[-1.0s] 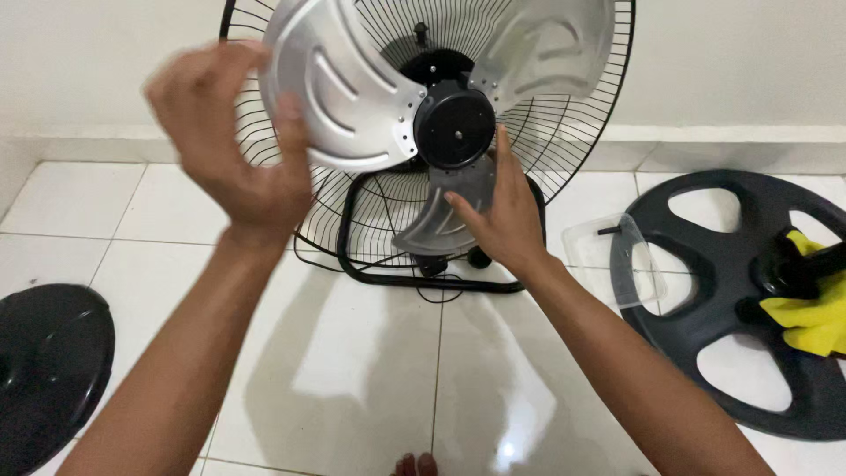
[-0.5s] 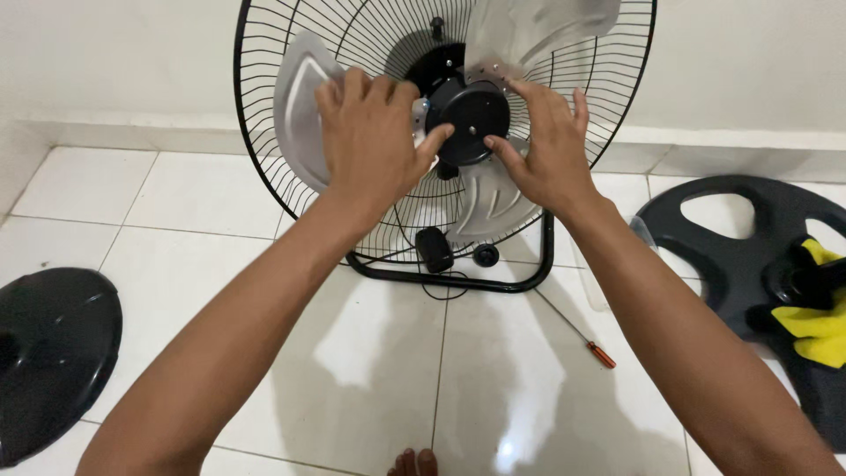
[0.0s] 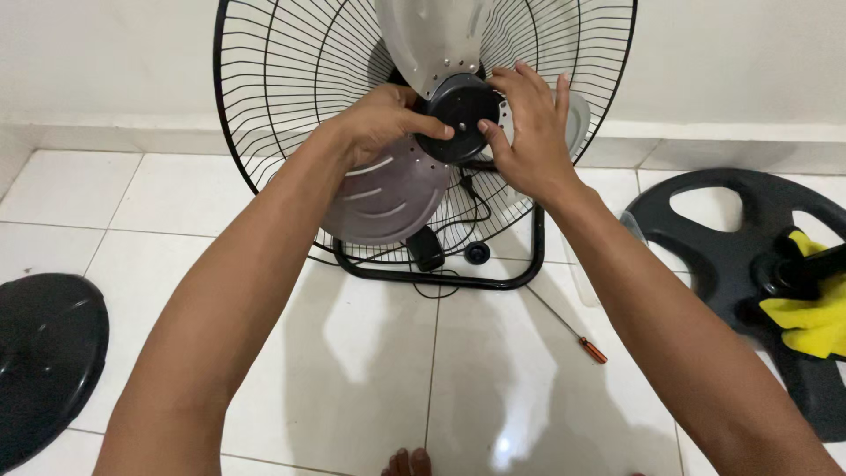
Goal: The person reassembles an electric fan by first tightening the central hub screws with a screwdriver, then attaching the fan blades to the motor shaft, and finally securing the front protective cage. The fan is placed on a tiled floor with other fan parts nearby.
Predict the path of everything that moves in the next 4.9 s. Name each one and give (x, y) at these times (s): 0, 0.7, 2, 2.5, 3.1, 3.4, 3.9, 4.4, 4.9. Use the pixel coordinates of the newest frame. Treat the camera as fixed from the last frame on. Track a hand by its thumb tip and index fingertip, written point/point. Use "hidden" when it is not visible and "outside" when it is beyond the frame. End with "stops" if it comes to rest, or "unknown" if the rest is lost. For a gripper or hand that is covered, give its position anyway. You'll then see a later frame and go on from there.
three-blade metal fan propeller with black hub: (460, 122) (461, 123) (459, 120) (534, 125) (629, 137) (628, 145) stops
black floor fan body with rear cage: (426, 95) (426, 95) (435, 100) (458, 125) (549, 155) (558, 159) (553, 159) (549, 156) (546, 155)
left hand: (447, 138)/(442, 115) (448, 138)/(444, 118) (255, 107)/(175, 62) (375, 185)/(378, 131) (498, 132)/(465, 74) (518, 150)/(473, 112) (513, 148)/(473, 112) stops
right hand: (483, 127)/(490, 84) (483, 128)/(487, 84) (426, 162)/(484, 73) (516, 168)/(560, 84) (630, 174)/(631, 119) (649, 157)/(637, 130) (643, 167)/(634, 139) (649, 183)/(654, 164) (638, 178)/(638, 162)

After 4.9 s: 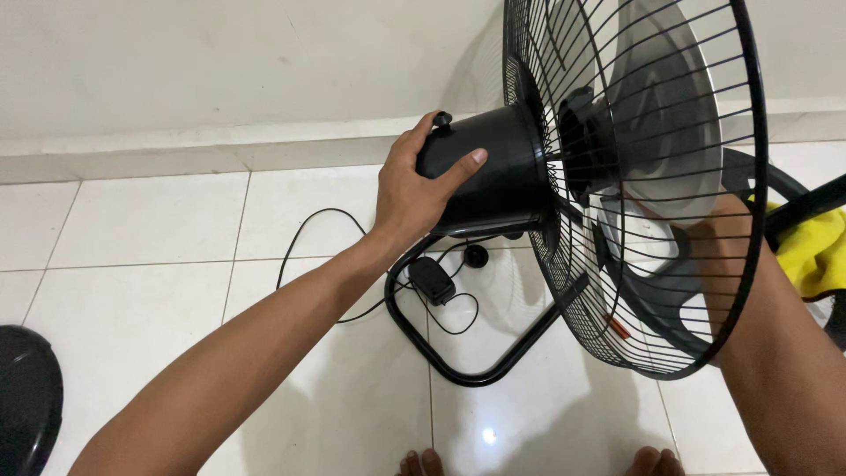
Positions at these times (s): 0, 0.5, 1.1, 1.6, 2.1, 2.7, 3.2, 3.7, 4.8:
three-blade metal fan propeller with black hub: (595, 143) (602, 148) (597, 145) (600, 145) (754, 109) (615, 136) (600, 138) (607, 136) (582, 139)
black floor fan body with rear cage: (521, 167) (524, 162) (519, 160) (519, 162) (500, 173) (491, 167) stops
left hand: (481, 158)/(440, 117) (481, 216)/(446, 99) (487, 212)/(445, 99) (484, 212)/(444, 100) (460, 219)/(424, 109) (448, 215)/(411, 104) (449, 214)/(413, 101) (450, 215)/(414, 100) (457, 215)/(420, 99)
right hand: (610, 174)/(607, 156) (626, 163)/(609, 134) (615, 167)/(613, 168) (605, 180)/(604, 171) (664, 174)/(659, 150) (624, 167)/(619, 125) (618, 154)/(615, 110) (625, 145)/(624, 96) (597, 140)/(591, 109)

